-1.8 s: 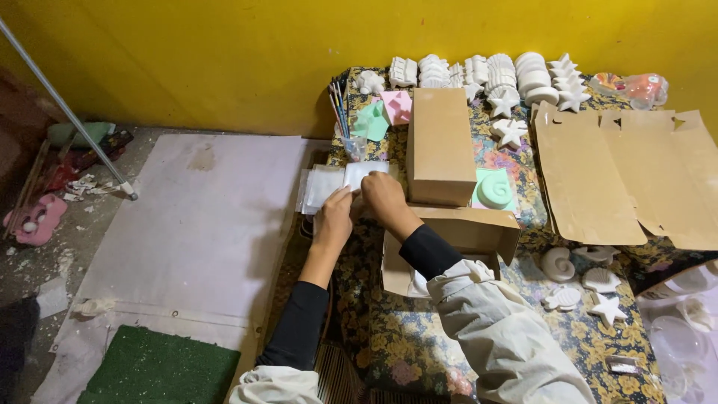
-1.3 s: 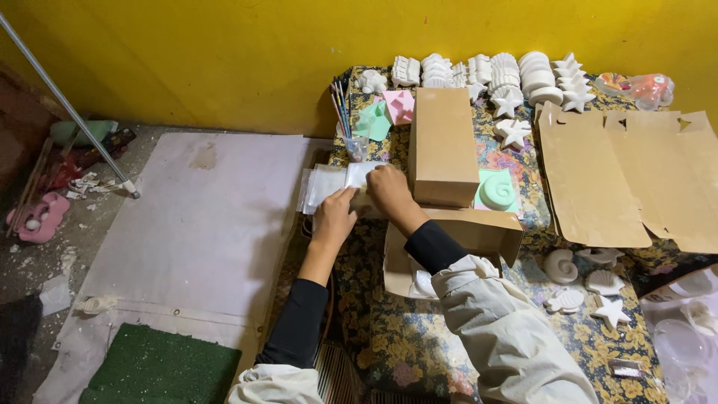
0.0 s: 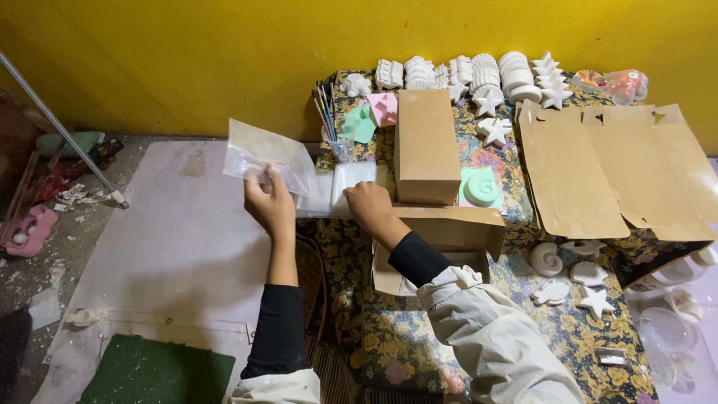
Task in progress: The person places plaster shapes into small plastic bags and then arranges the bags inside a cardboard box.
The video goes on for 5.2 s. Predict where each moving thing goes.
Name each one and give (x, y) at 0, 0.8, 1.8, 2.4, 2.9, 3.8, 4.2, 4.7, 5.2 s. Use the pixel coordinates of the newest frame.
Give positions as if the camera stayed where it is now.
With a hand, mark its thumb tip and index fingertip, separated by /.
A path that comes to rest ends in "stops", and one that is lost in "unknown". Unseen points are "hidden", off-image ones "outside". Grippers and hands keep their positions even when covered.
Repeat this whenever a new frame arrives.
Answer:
small clear plastic bag: (267, 157) (470, 301) (514, 366) (477, 399) (509, 377) (498, 384) (496, 393) stops
left hand: (272, 170)/(270, 172) (469, 313)/(470, 295) (503, 359)/(505, 353) (401, 342)/(446, 380) (507, 357)/(510, 355) (506, 371)/(493, 369) (501, 374)/(492, 362) (514, 376)/(489, 363) (505, 370)/(484, 358)
right hand: (357, 196)/(353, 197) (510, 275)/(509, 245) (569, 354)/(553, 326) (525, 365)/(524, 353) (557, 347)/(545, 323) (526, 370)/(532, 363) (521, 379)/(525, 366) (521, 379)/(525, 371) (509, 389)/(523, 359)

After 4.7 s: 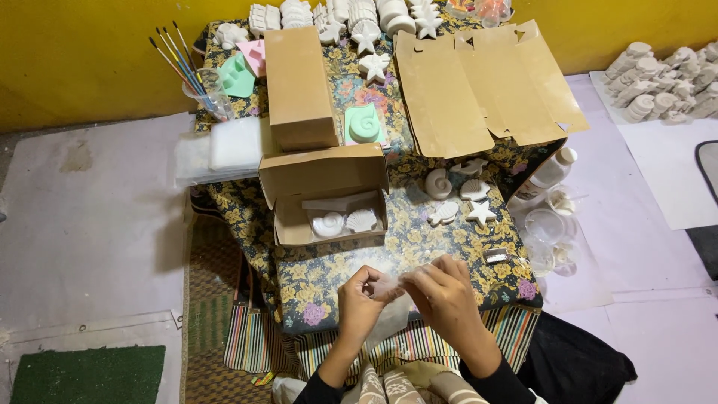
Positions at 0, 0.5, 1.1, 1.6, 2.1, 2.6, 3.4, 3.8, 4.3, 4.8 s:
small clear plastic bag: (389, 305) (387, 303) (384, 294) (386, 280) (383, 269) (376, 262) (367, 257) (368, 271) (373, 292) (382, 300)
white plaster star: (375, 66) (375, 66) (375, 66) (375, 66) (375, 66) (375, 66) (380, 69) (396, 103) (400, 244) (414, 268)
left hand: (405, 288)/(387, 283) (397, 284)/(381, 280) (387, 284)/(381, 273) (387, 285)/(385, 272) (388, 282)/(386, 268) (377, 267)/(374, 257) (370, 263)/(367, 260) (373, 273)/(370, 267) (381, 300)/(377, 290) (385, 309)/(381, 307)
right hand: (401, 285)/(403, 278) (391, 296)/(398, 267) (396, 275)/(402, 271) (395, 274)/(401, 264) (387, 284)/(391, 273) (395, 93)/(399, 71) (385, 86)/(392, 72) (401, 103)/(390, 94) (418, 252)/(393, 212) (429, 282)/(410, 229)

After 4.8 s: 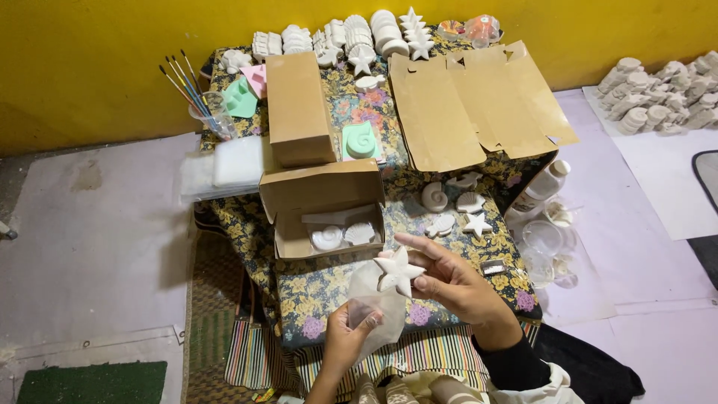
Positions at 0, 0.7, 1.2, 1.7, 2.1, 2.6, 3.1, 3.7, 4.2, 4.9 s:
small clear plastic bag: (377, 309) (375, 306) (369, 310) (372, 304) (378, 301) (379, 301) (380, 317) (366, 289) (371, 301) (359, 277)
white plaster star: (399, 272) (426, 244) (410, 276) (403, 241) (381, 261) (375, 267) (373, 283) (364, 270) (369, 277) (363, 289)
left hand: (380, 316)/(375, 315) (377, 321)/(375, 310) (375, 319)/(374, 309) (373, 317)/(371, 304) (376, 316)/(376, 299) (379, 314)/(379, 296) (382, 311)/(379, 295) (370, 293)/(360, 261) (361, 258)/(364, 258) (346, 243)/(351, 248)
right hand: (415, 285)/(397, 236) (439, 258)/(414, 216) (406, 268)/(383, 251) (414, 252)/(405, 213) (394, 267)/(373, 241) (393, 278)/(385, 260) (396, 284)/(386, 275) (375, 305)/(368, 284) (370, 296)/(369, 286) (363, 305)/(363, 291)

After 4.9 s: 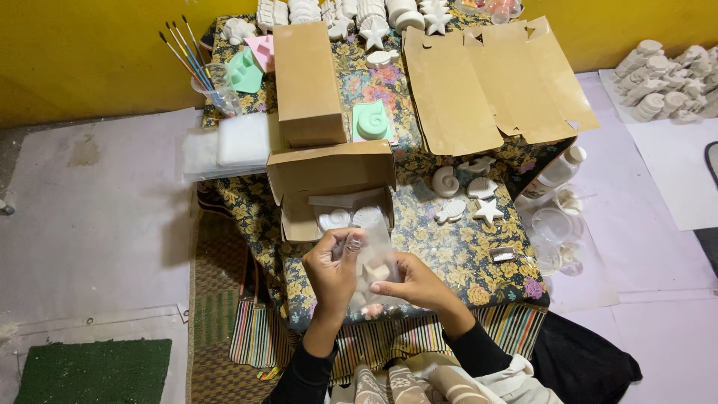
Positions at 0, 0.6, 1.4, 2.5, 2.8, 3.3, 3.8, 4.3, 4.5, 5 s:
small clear plastic bag: (370, 264) (374, 264) (383, 250) (352, 239) (353, 240) (358, 243) (379, 255) (397, 266) (393, 258) (391, 257)
white plaster star: (374, 276) (376, 277) (384, 267) (386, 252) (384, 250) (386, 252) (394, 262) (394, 272) stops
left hand: (359, 229)/(363, 234) (364, 229)/(366, 234) (381, 237)/(363, 210) (370, 256)/(365, 255) (366, 256)/(360, 252) (375, 268)/(360, 263) (376, 265)/(383, 255) (388, 263)/(387, 264) (385, 267)/(382, 254) (376, 251)/(380, 248)
right hand: (372, 292)/(372, 277) (373, 293)/(372, 282) (387, 284)/(388, 276) (391, 267)/(392, 246) (397, 257)/(396, 253) (410, 252)/(408, 254) (398, 276)/(404, 260) (401, 274)/(405, 271) (407, 261)/(404, 262) (408, 244)/(401, 242)

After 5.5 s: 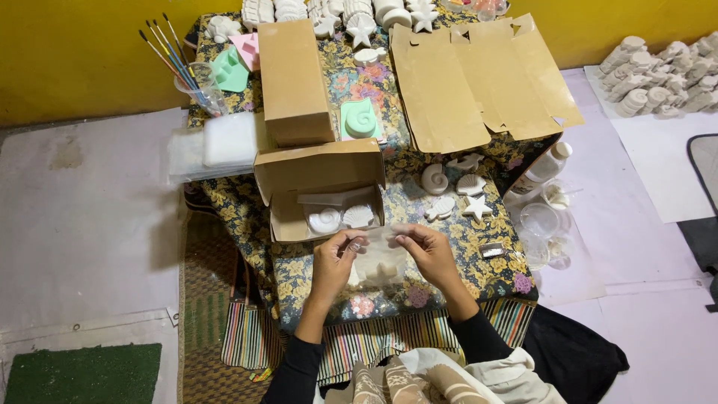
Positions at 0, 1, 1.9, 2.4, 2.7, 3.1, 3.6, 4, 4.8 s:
left hand: (360, 238)/(366, 235) (367, 244)/(361, 234) (361, 251)/(362, 243) (359, 255)/(363, 247) (354, 256)/(362, 248) (371, 256)/(369, 247) (371, 257)/(368, 247) (369, 251)/(371, 244) (379, 263)/(372, 242)
right hand: (399, 237)/(392, 227) (401, 235)/(394, 235) (399, 245)/(396, 237) (404, 249)/(396, 246) (404, 248)/(395, 249) (404, 248)/(394, 253) (405, 251)/(400, 227) (399, 247)/(394, 238) (396, 245)/(396, 247)

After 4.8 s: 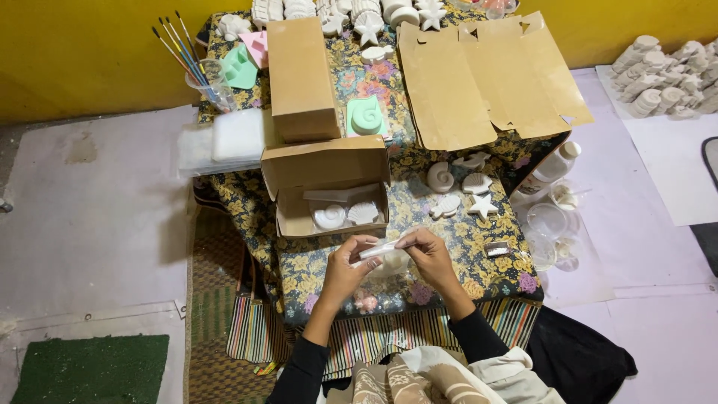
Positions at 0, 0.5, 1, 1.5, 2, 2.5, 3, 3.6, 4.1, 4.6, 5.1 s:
small clear plastic bag: (386, 260) (387, 257) (387, 259) (385, 261) (387, 262) (385, 261) (383, 261) (344, 227) (306, 217) (307, 217) (315, 219)
white plaster star: (388, 264) (387, 262) (387, 262) (385, 265) (387, 265) (385, 264) (383, 263) (344, 232) (304, 222) (304, 222) (314, 223)
left hand: (382, 260)/(375, 239) (374, 250)/(375, 241) (374, 256)/(375, 246) (366, 259)/(373, 252) (373, 259)/(371, 248) (373, 258)/(370, 246) (367, 254)/(371, 248) (327, 214)/(328, 210) (284, 204)/(286, 199) (290, 203)/(289, 193) (316, 228)/(305, 215)
right hand: (400, 242)/(400, 244) (407, 246)/(396, 225) (398, 246)/(400, 235) (397, 250)/(396, 253) (399, 250)/(391, 253) (393, 250)/(391, 240) (397, 251)/(394, 247) (354, 213)/(354, 209) (315, 204)/(320, 204) (323, 207)/(331, 205) (326, 204)/(329, 201)

